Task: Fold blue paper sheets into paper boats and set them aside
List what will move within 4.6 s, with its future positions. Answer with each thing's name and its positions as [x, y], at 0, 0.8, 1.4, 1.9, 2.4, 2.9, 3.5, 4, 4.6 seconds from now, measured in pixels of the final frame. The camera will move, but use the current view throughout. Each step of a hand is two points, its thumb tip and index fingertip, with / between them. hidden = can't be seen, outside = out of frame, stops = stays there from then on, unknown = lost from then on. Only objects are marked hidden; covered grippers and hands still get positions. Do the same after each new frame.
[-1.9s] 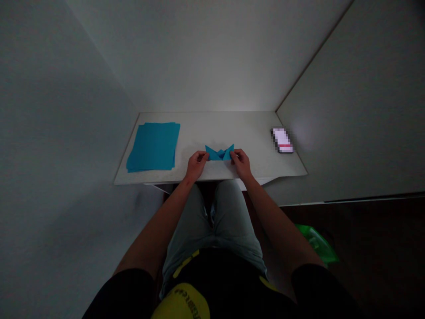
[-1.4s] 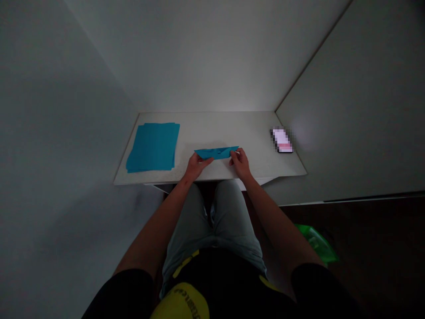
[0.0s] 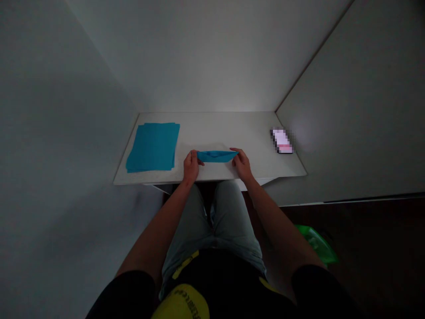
blue paper boat: [216, 157] [220, 160] [244, 143] [267, 123] [264, 113] stops
left hand: [194, 148]/[199, 156] [202, 150]/[204, 159] [199, 150]/[204, 154] [202, 153]/[207, 157] [204, 154]/[207, 157] [180, 162]/[173, 153] [160, 165]/[161, 158] [156, 167]/[160, 158] [173, 173]/[169, 164]
right hand: [234, 151]/[230, 149] [233, 165]/[232, 158] [252, 163]/[249, 159] [266, 127]/[265, 129] [254, 128]/[258, 119] [236, 155]/[237, 149] [234, 152]/[235, 150] stops

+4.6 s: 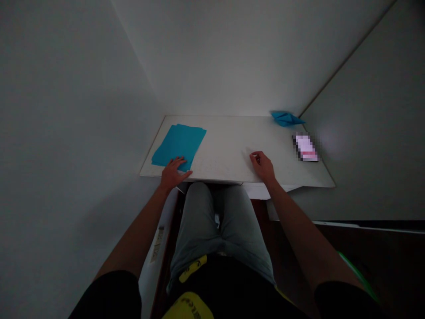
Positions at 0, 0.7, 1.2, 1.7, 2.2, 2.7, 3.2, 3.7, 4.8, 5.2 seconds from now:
blue paper sheet: [180, 146] [185, 149] [197, 148] [224, 150] [229, 155] [230, 156] [231, 157] [228, 160] [226, 163] [225, 165]
left hand: [190, 171]/[187, 162] [184, 169]/[189, 164] [196, 141]/[196, 144] [196, 145]/[196, 142] [208, 156]/[204, 147] [209, 159]/[207, 152] [207, 154]/[208, 158] [205, 158]/[213, 157] [205, 167]/[211, 164] [207, 174]/[216, 163]
right hand: [250, 154]/[251, 155] [249, 154]/[251, 156] [249, 155]/[250, 157] [250, 155]/[252, 151] [248, 159]/[247, 157] [244, 162]/[246, 156] [243, 164]/[237, 160] [244, 167]/[237, 161] [246, 169]/[238, 163] [244, 193]/[235, 167]

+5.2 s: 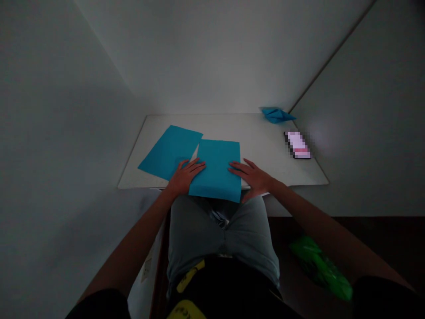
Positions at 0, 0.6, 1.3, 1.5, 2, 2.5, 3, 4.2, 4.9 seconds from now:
blue paper sheet: [216, 169] [218, 171] [220, 160] [220, 161] [222, 161] [225, 166] [223, 164] [222, 163] [218, 166]
left hand: [198, 180]/[207, 167] [199, 177]/[205, 166] [201, 169]/[197, 154] [200, 169]/[199, 155] [220, 165]/[217, 152] [221, 171]/[220, 155] [220, 171]/[221, 156] [224, 174]/[218, 156] [210, 179]/[212, 170]
right hand: [239, 198]/[228, 170] [238, 183]/[230, 171] [237, 170]/[244, 150] [237, 170]/[237, 154] [235, 172]/[232, 165] [234, 189]/[232, 174] [231, 169]/[232, 167] [228, 167]/[234, 153] [232, 163]/[231, 152]

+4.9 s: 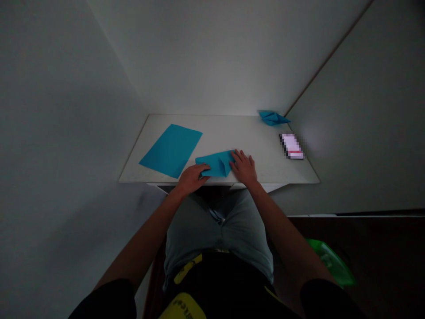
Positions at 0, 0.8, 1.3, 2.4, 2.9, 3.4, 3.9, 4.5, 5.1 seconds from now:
blue paper sheet: [216, 164] [220, 162] [218, 164] [221, 161] [220, 162] [222, 166] [221, 172] [221, 172] [220, 168]
left hand: [209, 176]/[211, 168] [213, 164]/[211, 155] [204, 174]/[210, 166] [213, 160]/[211, 157] [206, 147]/[203, 149] [211, 162]/[210, 153] [221, 185]/[221, 163] [219, 186]/[220, 165] [218, 179]/[220, 166]
right hand: [231, 162]/[230, 151] [228, 166]/[227, 158] [228, 165]/[227, 158] [227, 162]/[232, 153] [238, 164]/[241, 155] [233, 165]/[233, 156] [222, 187]/[220, 165] [225, 186]/[220, 165] [225, 173]/[220, 168]

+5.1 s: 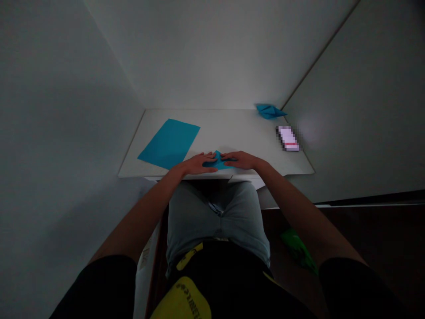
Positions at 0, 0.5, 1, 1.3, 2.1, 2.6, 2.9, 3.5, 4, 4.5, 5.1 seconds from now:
blue paper sheet: [218, 161] [219, 162] [219, 162] [220, 167] [220, 165] [219, 169] [221, 160] [222, 161] [222, 172] [221, 171] [222, 174]
left hand: [216, 171]/[218, 160] [215, 164]/[219, 160] [212, 165]/[218, 160] [213, 164]/[218, 159] [216, 167]/[220, 163] [204, 181]/[212, 171] [206, 154]/[205, 151] [207, 158]/[207, 149] [202, 179]/[210, 170] [205, 171]/[207, 160] [205, 170]/[207, 161]
right hand: [223, 165]/[218, 161] [223, 162]/[218, 159] [225, 161]/[219, 158] [224, 161]/[219, 158] [226, 169]/[219, 165] [234, 180]/[227, 168] [238, 158]/[237, 152] [233, 158]/[232, 150] [240, 177]/[232, 169] [234, 168]/[232, 159] [235, 168]/[238, 165]

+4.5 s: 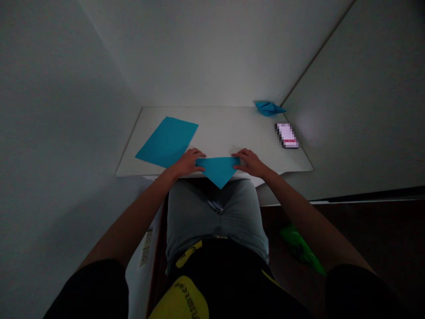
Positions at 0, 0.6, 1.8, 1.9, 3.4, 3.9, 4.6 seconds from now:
blue paper sheet: [220, 169] [220, 173] [225, 169] [225, 172] [225, 162] [225, 159] [214, 155]
left hand: [203, 170]/[206, 158] [204, 168]/[206, 159] [209, 173]/[213, 167] [209, 174]/[213, 169] [212, 169]/[213, 168] [224, 169]/[218, 156] [212, 157]/[212, 149]
right hand: [233, 167]/[231, 157] [234, 166]/[237, 163] [234, 178]/[235, 161] [235, 177]/[235, 163] [240, 169]/[238, 163] [239, 158]/[235, 157] [218, 155]/[219, 134]

